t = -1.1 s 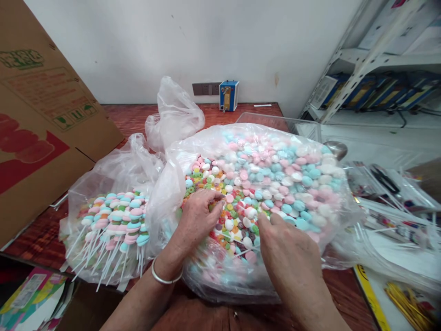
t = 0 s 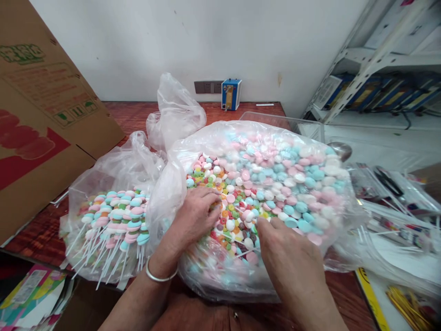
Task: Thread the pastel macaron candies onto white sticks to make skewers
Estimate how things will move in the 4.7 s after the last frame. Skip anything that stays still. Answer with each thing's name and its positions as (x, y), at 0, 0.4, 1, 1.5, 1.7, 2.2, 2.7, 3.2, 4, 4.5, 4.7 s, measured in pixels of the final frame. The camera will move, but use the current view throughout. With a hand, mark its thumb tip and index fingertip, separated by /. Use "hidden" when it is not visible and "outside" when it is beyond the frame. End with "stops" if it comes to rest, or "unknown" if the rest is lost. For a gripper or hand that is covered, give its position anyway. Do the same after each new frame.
white stick with stacked macaron candies: (249, 216) (241, 213) (243, 210) (242, 214) (242, 212) (230, 191) (255, 209) (256, 207) (249, 237) stops
orange gummy ring: hidden hidden (227, 200) (237, 207) (238, 206) (245, 203) (252, 200) (254, 197) (244, 227) stops
pink and white macaron candy: hidden hidden hidden hidden hidden hidden (230, 207) (241, 213) (232, 203) stops
left hand: (220, 205)/(225, 206) (215, 201)/(221, 199) (228, 198)/(230, 197) (234, 211)/(241, 205) (233, 213)/(243, 204) (231, 225)/(233, 225) (230, 208)/(231, 203) (249, 221)/(246, 211) (233, 211)/(233, 201) (233, 211)/(232, 202) (235, 212)/(235, 203)
right hand: (271, 235)/(263, 236) (259, 229)/(252, 230) (253, 221)/(248, 224) (250, 228)/(238, 224) (246, 217)/(238, 226) (235, 201)/(230, 200) (249, 212)/(243, 216) (248, 213)/(245, 215) (253, 246)/(250, 268) (253, 245)/(242, 261) (252, 243)/(241, 260)

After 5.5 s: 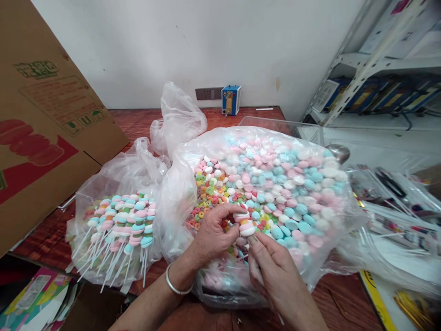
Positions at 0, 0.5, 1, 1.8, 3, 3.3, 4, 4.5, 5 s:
white stick with stacked macaron candies: (247, 231) (238, 228) (242, 233) (235, 201) (235, 213) (237, 222) (243, 215) (255, 193) (273, 209)
orange gummy ring: (245, 224) (235, 220) (234, 210) (233, 198) (232, 209) (235, 218) (241, 212) (255, 208) (272, 204)
pink and white macaron candy: (242, 216) (232, 213) (231, 204) (230, 194) (227, 202) (231, 211) (240, 207) (250, 189) (271, 197)
green gummy ring: hidden hidden hidden hidden (215, 188) (223, 202) hidden hidden (269, 188)
left hand: (239, 224)/(246, 214) (232, 198)/(238, 207) (239, 211)/(252, 224) (211, 197)/(216, 200) (218, 185)/(217, 192) (224, 193)/(234, 200) (236, 199)/(244, 199) (251, 226)/(252, 228) (260, 213)/(261, 210)
right hand: (246, 234)/(238, 247) (245, 247)/(237, 241) (247, 245)/(238, 247) (252, 214)/(246, 217) (244, 224)/(237, 226) (246, 235)/(236, 227) (250, 221)/(243, 227) (264, 202)/(258, 201) (263, 220)/(258, 213)

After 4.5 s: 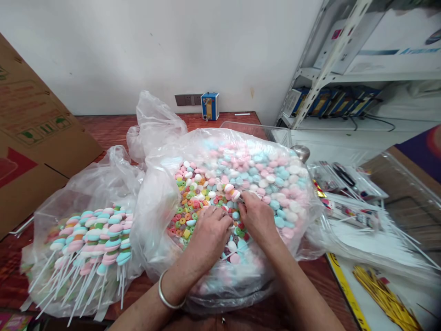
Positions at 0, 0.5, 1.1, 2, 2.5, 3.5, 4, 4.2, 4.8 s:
white stick with stacked macaron candies: (234, 194) (248, 206) (243, 208) (240, 239) (235, 235) (207, 251) (101, 234) (99, 236) (93, 242)
orange gummy ring: (233, 209) (247, 203) (242, 205) (236, 235) (232, 230) hidden hidden hidden hidden
pink and white macaron candy: (229, 190) (246, 196) (239, 198) (232, 228) (228, 223) hidden hidden hidden hidden
green gummy ring: hidden (243, 189) (238, 191) (227, 220) (226, 216) hidden hidden hidden hidden
blue and white macaron candy: hidden (236, 216) (235, 220) (221, 205) (226, 208) (198, 231) (108, 215) stops
left hand: (231, 226)/(233, 228) (236, 213)/(238, 210) (240, 229)/(241, 215) (225, 212)/(221, 200) (225, 213)/(225, 203) (186, 237)/(191, 214) (111, 212)/(114, 219) unknown
right hand: (242, 201)/(237, 201) (239, 219)/(236, 213) (234, 221)/(232, 216) (243, 249)/(236, 268) (235, 244)/(229, 259) (215, 281)/(208, 265) (268, 229)/(263, 227) (257, 236)/(254, 235) (238, 245)/(231, 236)

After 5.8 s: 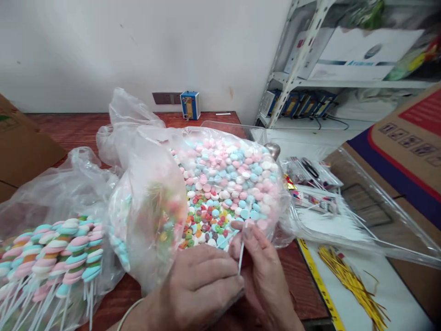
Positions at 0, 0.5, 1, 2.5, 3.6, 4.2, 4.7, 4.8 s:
white skewer stick: (243, 248) (249, 233) (254, 222) (220, 234) (215, 236) (200, 220) (195, 215) (194, 215)
blue macaron candy: hidden hidden (237, 224) (210, 207) (211, 223) (195, 216) (189, 212) (189, 212)
left hand: (232, 291)/(244, 289) (226, 205)/(236, 207) (237, 208)/(234, 207) (213, 213)/(211, 201) (211, 229)/(214, 218) (168, 208)/(174, 202) (172, 204)/(174, 207) (172, 204)/(173, 207)
right hand: (250, 228)/(235, 227) (243, 216)/(246, 214) (239, 226)/(238, 222) (225, 253)/(221, 269) (215, 241)/(207, 249) (214, 227)/(207, 227) (208, 220)/(203, 225) (207, 222)/(203, 225)

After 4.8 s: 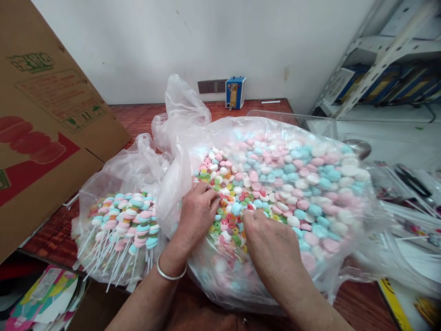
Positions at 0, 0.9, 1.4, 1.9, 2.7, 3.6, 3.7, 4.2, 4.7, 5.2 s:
white skewer stick: (242, 213) (243, 212) (250, 210) (257, 230) (262, 230) (265, 235) (265, 235) (254, 238) (269, 240) (258, 240)
blue macaron candy: (236, 209) (238, 208) (244, 206) (250, 225) (255, 222) (258, 228) (258, 228) (247, 229) (260, 231) (249, 233)
left hand: (219, 197)/(220, 200) (216, 198)/(221, 198) (221, 199)/(228, 197) (229, 212)/(229, 214) (235, 205)/(233, 202) (243, 214)/(239, 211) (244, 215)/(240, 212) (241, 211)/(238, 202) (219, 197)/(216, 189) (225, 221)/(232, 220)
right hand: (258, 225)/(252, 227) (257, 224)/(252, 228) (268, 222)/(261, 225) (276, 240)/(266, 242) (270, 237)/(262, 233) (272, 243)/(266, 247) (271, 242)/(265, 250) (264, 250)/(249, 236) (282, 253)/(267, 245) (283, 256)/(271, 259)

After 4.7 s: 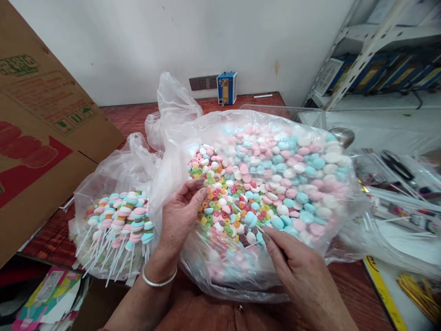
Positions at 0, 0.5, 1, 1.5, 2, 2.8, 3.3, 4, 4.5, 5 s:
white skewer stick: (258, 228) (249, 228) (251, 228) (251, 242) (259, 195) (260, 196) (261, 211) (264, 213) (265, 215) (261, 240)
blue macaron candy: (250, 220) (240, 223) (242, 221) (245, 233) (254, 188) (255, 187) (257, 202) (261, 203) (260, 202) (260, 235)
orange gummy ring: hidden hidden (220, 212) (239, 229) hidden hidden (255, 194) (260, 194) (258, 195) (255, 225)
pink macaron candy: hidden hidden hidden hidden hidden hidden (247, 211) (247, 214) (246, 212) (232, 196)
left hand: (208, 190)/(206, 182) (217, 212)/(224, 211) (223, 214)/(224, 203) (240, 224)/(237, 233) (228, 212)/(236, 213) (224, 201)/(227, 211) (226, 202)/(236, 195) (248, 212)/(247, 205) (247, 212)/(250, 205) (241, 197)/(234, 189)
right hand: (269, 238)/(257, 233) (271, 242)/(261, 245) (258, 234)/(253, 243) (259, 257)/(244, 243) (255, 198)/(255, 207) (255, 198)/(259, 210) (252, 210)/(248, 213) (254, 214)/(250, 219) (250, 214)/(250, 221) (259, 247)/(260, 266)

